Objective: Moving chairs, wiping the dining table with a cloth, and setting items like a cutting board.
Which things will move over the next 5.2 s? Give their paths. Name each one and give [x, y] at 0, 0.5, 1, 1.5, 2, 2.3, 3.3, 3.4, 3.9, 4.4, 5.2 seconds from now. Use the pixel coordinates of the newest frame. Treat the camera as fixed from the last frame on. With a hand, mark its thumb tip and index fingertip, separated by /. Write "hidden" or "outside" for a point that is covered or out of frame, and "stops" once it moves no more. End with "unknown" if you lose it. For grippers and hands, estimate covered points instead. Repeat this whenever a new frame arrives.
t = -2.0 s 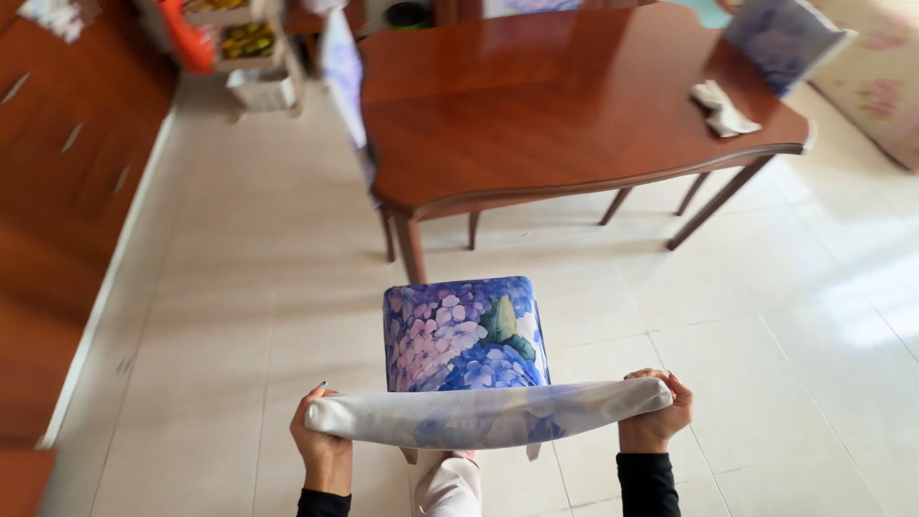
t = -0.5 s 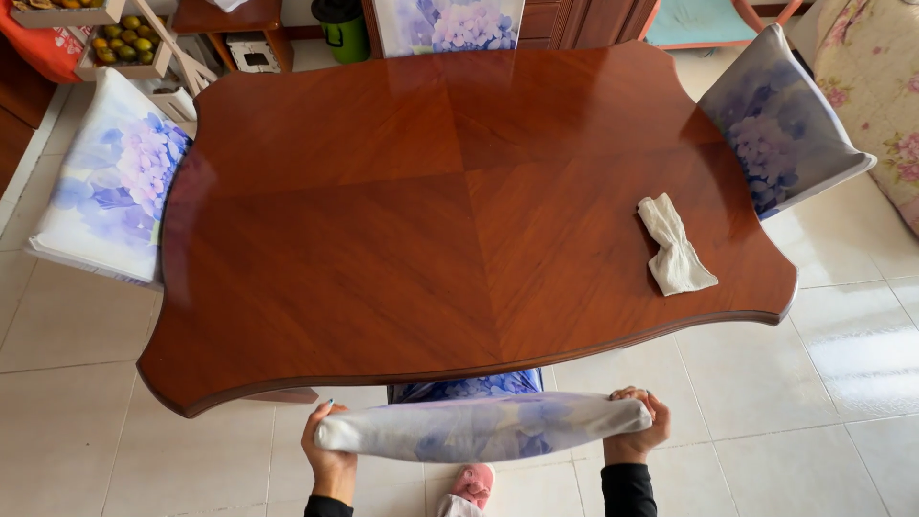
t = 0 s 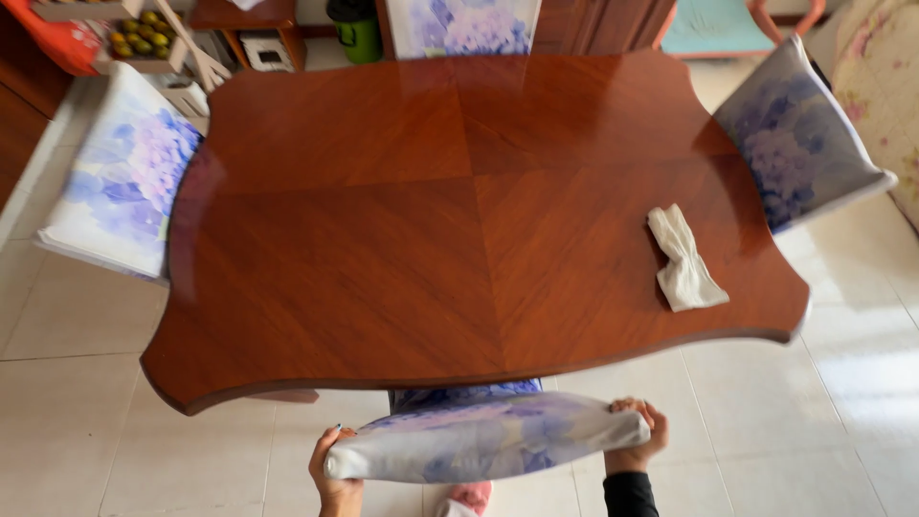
chair with blue floral cover: [481, 434] [495, 427] [470, 459] [412, 409] stops
white cleaning cloth: [685, 261] [685, 261] [685, 261] [685, 261] [685, 261] [623, 301] [602, 263] [584, 265] [573, 272] [437, 286] [625, 246]
left hand: [330, 428]/[338, 432] [345, 414]/[351, 422] [352, 402]/[354, 428] [449, 372]/[449, 395] [599, 313]/[600, 333] [604, 294]/[604, 309] [567, 263]/[552, 258] [557, 267]/[534, 259] [595, 278]/[574, 256] [444, 280]/[424, 269] [631, 253]/[636, 233]
right hand: [653, 407]/[633, 414] [652, 387]/[633, 394] [635, 410]/[616, 426] [615, 408]/[595, 416] [710, 347]/[681, 353] [663, 331]/[659, 332] [659, 268]/[649, 261] [637, 282]/[634, 276] [630, 249]/[614, 249] [623, 235]/[605, 237] [665, 220]/[645, 219]

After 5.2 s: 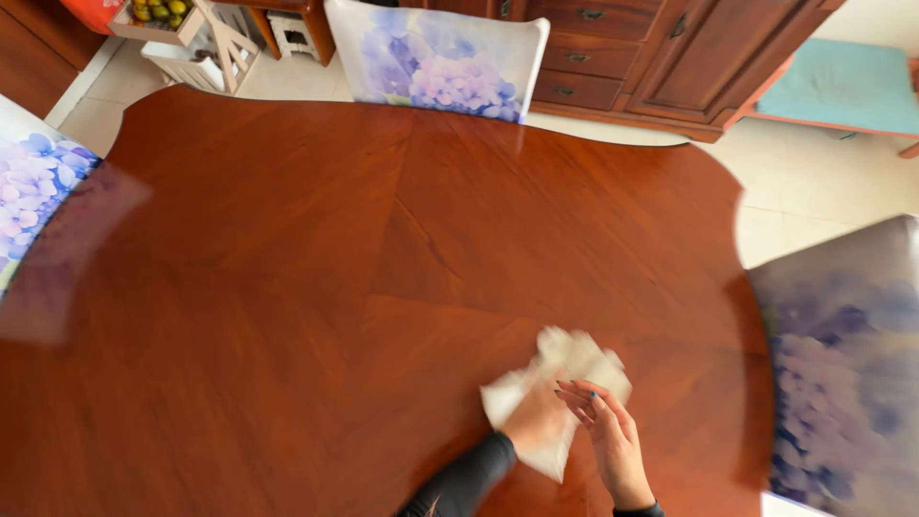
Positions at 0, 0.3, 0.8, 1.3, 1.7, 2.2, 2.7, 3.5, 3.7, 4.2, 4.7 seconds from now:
white cleaning cloth: [556, 395] outside outside [478, 449] [523, 457] [583, 468] [524, 357] [213, 406] [195, 399] [489, 337] outside
left hand: [563, 405]/[576, 380] outside/[680, 516] outside/[602, 511] [490, 468]/[499, 456] outside [611, 512]/[619, 473] [539, 392]/[548, 358] [229, 403]/[214, 386] [233, 377]/[210, 363] [505, 366]/[514, 344] outside
right hand: [598, 400]/[574, 386] [664, 466]/[636, 446] [699, 513]/[666, 490] [655, 492]/[625, 477] [697, 498]/[663, 477] [677, 470]/[647, 449] [575, 432]/[549, 422] [430, 340]/[411, 342] [455, 359]/[434, 358] [560, 411]/[535, 400] [684, 436]/[653, 421]

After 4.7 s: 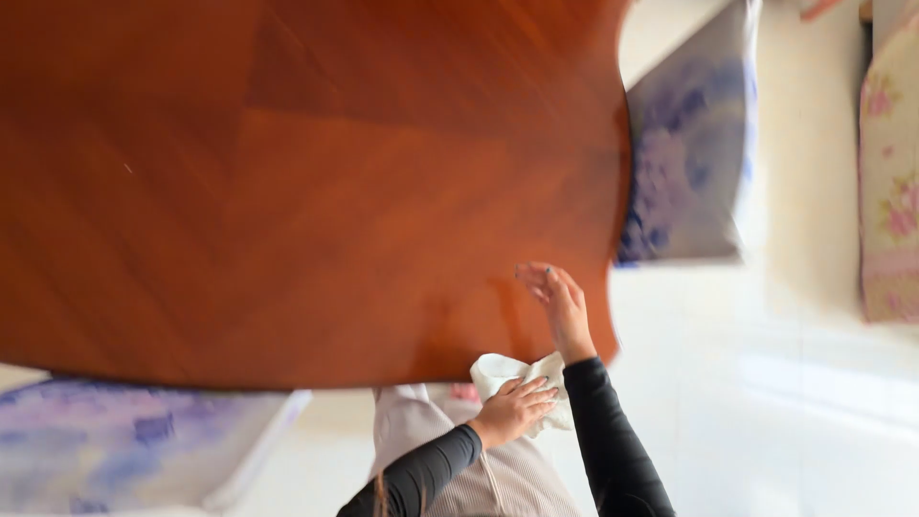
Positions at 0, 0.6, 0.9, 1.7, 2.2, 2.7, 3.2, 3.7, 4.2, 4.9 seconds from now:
white cleaning cloth: [520, 388] [488, 312] [496, 320] [344, 207] [325, 223] outside [42, 137] [142, 200] [114, 163] outside
left hand: [537, 411]/[549, 399] [487, 337]/[495, 327] [482, 329]/[488, 313] [162, 240]/[192, 232] outside outside outside outside outside outside
right hand: [552, 271]/[531, 264] [561, 285]/[539, 282] [540, 273]/[526, 263] [339, 193]/[344, 180] [305, 214]/[320, 192] outside [42, 140]/[48, 127] [117, 222]/[132, 208] [100, 163]/[107, 152] outside

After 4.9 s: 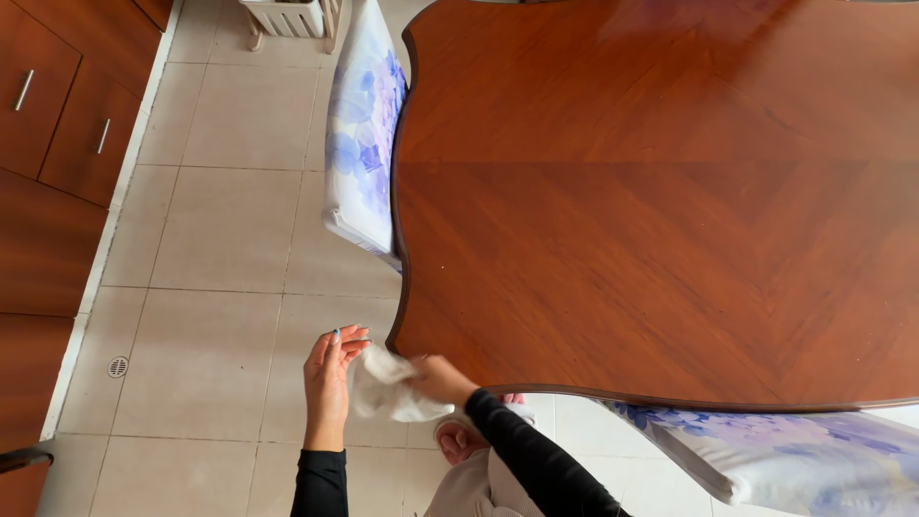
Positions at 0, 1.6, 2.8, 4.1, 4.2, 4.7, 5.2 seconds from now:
white cleaning cloth: [391, 385] [621, 230] [446, 307] [86, 477] [21, 466] outside outside
left hand: [334, 337]/[355, 330] [424, 303]/[418, 296] [421, 303]/[415, 294] [23, 497]/[6, 482] outside outside outside
right hand: [411, 379]/[404, 369] [587, 243]/[597, 223] [435, 348]/[425, 316] [102, 417]/[84, 438] [44, 409]/[29, 431] outside outside

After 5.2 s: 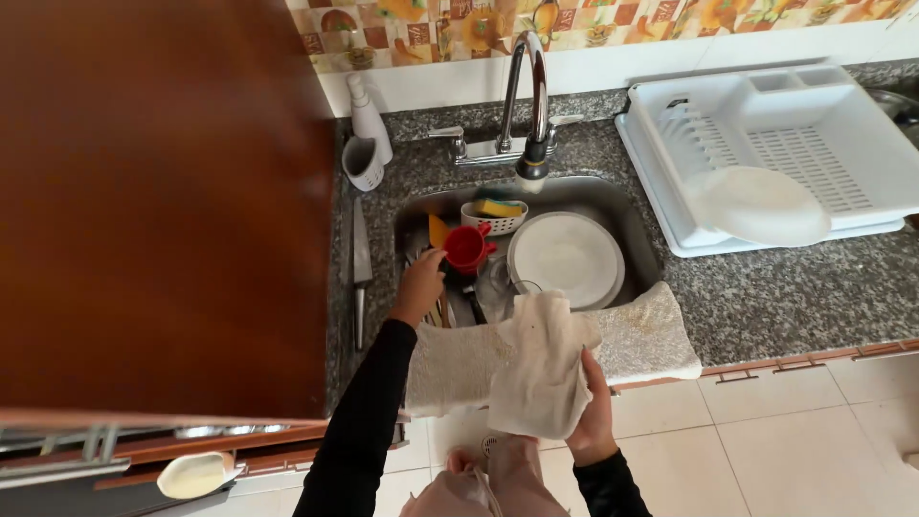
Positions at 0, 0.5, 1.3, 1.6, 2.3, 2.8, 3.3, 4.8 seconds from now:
white cleaning cloth: [543, 365] [534, 325] [760, 416] [918, 446] [828, 325] [731, 293] [714, 303] [767, 262]
left hand: [445, 269]/[442, 252] [458, 263]/[446, 279] [810, 385]/[831, 377] outside [878, 259]/[896, 247] [776, 309]/[754, 270] [801, 276]/[791, 267] [477, 249]/[473, 244]
right hand: [583, 354]/[547, 337] [575, 310]/[537, 298] [806, 459]/[783, 419] outside [865, 361]/[844, 348] [821, 319]/[816, 311] [848, 272]/[823, 270] [617, 246]/[599, 250]

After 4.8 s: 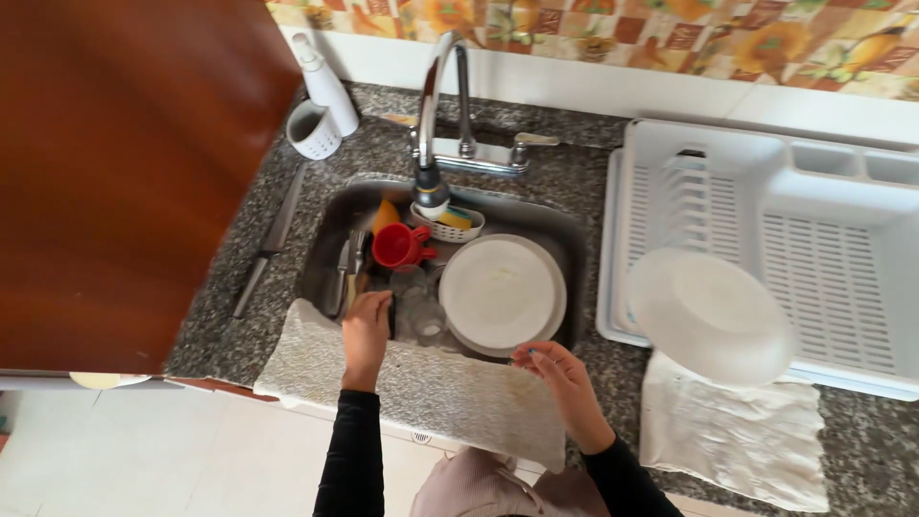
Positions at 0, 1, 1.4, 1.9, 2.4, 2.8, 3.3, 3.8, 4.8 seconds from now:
left hand: [388, 299]/[388, 291] [630, 459]/[654, 411] outside outside outside/[867, 404] [876, 454]/[818, 428] [854, 448]/[800, 421] [910, 473]/[870, 434] outside
right hand: [540, 354]/[522, 348] [691, 431]/[627, 369] outside outside outside outside outside outside outside

